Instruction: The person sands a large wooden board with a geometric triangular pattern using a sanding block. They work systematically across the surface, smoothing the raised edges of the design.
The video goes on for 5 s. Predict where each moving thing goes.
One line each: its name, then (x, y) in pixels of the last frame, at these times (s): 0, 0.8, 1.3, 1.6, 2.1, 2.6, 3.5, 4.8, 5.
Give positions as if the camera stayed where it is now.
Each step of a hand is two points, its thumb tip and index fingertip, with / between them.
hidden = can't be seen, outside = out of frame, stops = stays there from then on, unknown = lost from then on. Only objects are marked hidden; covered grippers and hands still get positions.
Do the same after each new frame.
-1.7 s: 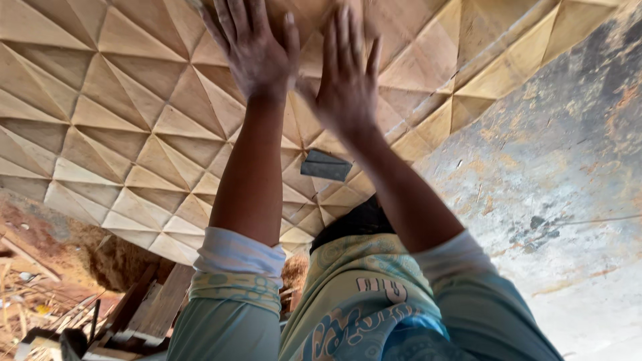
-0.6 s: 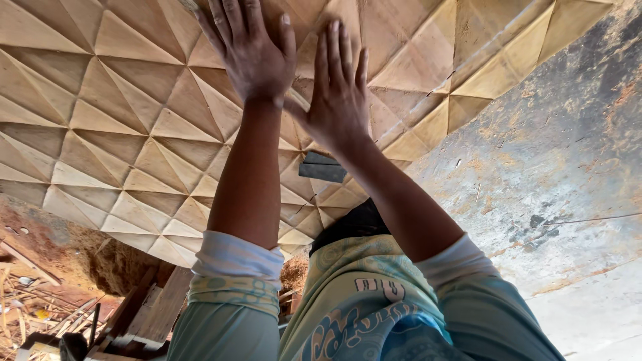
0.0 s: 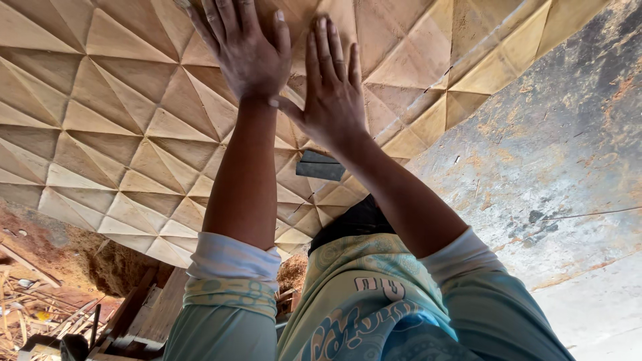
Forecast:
right hand: (276, 83)/(323, 14) (282, 85)/(327, 13) (283, 85)/(329, 13) (281, 84)/(330, 7) (303, 109)/(343, 39) (300, 102)/(341, 29) (296, 86)/(340, 16) (292, 98)/(323, 27) (292, 98)/(319, 27)

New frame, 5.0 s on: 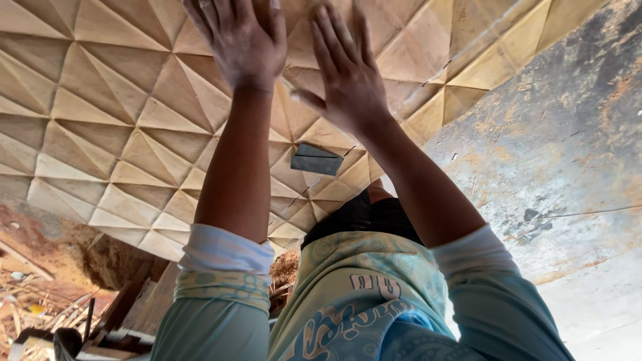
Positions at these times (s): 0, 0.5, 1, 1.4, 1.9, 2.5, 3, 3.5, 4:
small reddish-brown sanding block: hidden hidden (404, 58) (493, 152) (474, 140) (469, 94) (480, 28) (509, 2) outside
left hand: (269, 3)/outside (268, 10)/outside (266, 5)/outside (286, 30)/outside (363, 139)/(348, 101) (351, 153)/(323, 135) (371, 131)/(334, 119) (342, 75)/(296, 67) (330, 100)/(293, 95)
right hand: (285, 96)/(313, 25) (305, 81)/(320, 21) (416, 76)/(413, 74) (499, 166)/(492, 158) (493, 158)/(481, 147) (488, 89)/(484, 103) (501, 30)/(500, 39) (525, 6)/(528, 5) outside

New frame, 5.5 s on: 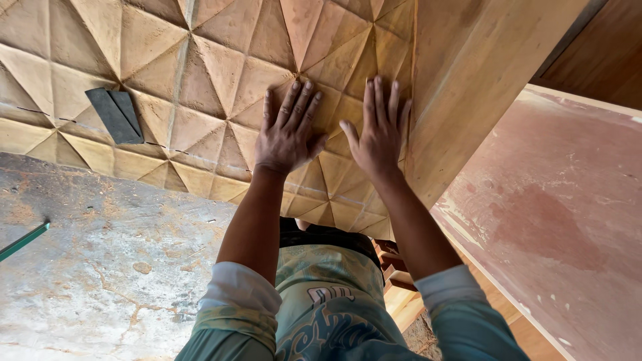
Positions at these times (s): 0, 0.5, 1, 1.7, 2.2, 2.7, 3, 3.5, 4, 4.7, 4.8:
small reddish-brown sanding block: hidden hidden (366, 104) (286, 81) (265, 99) (271, 90) (260, 96) (273, 84) (262, 95) (265, 90) (285, 68)
left hand: (327, 133)/(316, 91) (327, 135)/(318, 93) (328, 136)/(317, 92) (339, 148)/(328, 106) (344, 150)/(339, 114) (342, 149)/(334, 109) (343, 149)/(335, 109) (341, 150)/(333, 106) (345, 150)/(337, 107) (341, 147)/(334, 102) (341, 148)/(333, 102)
right hand: (338, 107)/(371, 64) (334, 97)/(376, 55) (364, 106)/(377, 107) (275, 93)/(291, 74) (271, 106)/(288, 83) (261, 109)/(276, 86) (265, 110)/(278, 87) (265, 109)/(276, 86) (268, 106)/(280, 81) (274, 97)/(285, 70) (277, 94)/(289, 69)

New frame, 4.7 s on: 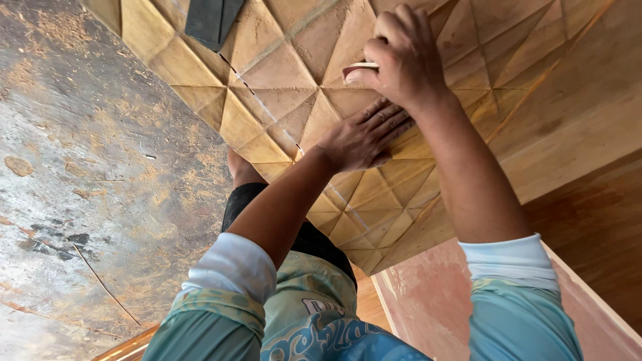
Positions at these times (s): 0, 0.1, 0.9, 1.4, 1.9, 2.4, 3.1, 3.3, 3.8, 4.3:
small reddish-brown sanding block: (359, 67) (393, 60) (363, 77) (373, 70) (380, 63) (356, 73) (351, 75) (392, 64) (347, 78) (389, 68)
right hand: (362, 79)/(392, 62) (367, 78)/(397, 65) (362, 87)/(392, 73) (360, 84)/(398, 72) (360, 83)/(397, 71) (354, 89)/(390, 73) (353, 89)/(392, 75) (367, 78)/(401, 69) (351, 86)/(371, 6) (362, 83)/outside

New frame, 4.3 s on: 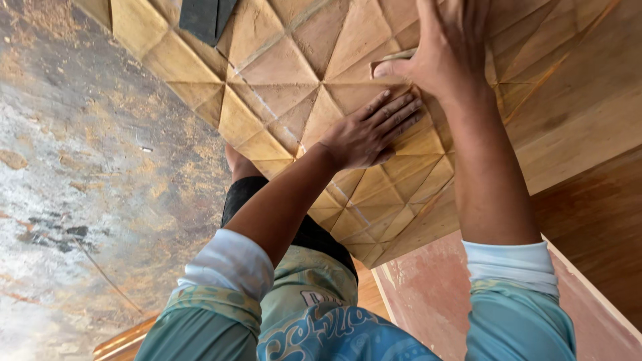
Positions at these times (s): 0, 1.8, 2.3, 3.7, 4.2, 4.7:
small reddish-brown sanding block: (391, 59) hidden (394, 76) (356, 69) (375, 55) (389, 45)
left hand: (398, 155)/(417, 112) (397, 153)/(416, 112) (394, 154)/(409, 116) (402, 151)/(409, 125) (398, 155)/(415, 116) (394, 155)/(412, 115)

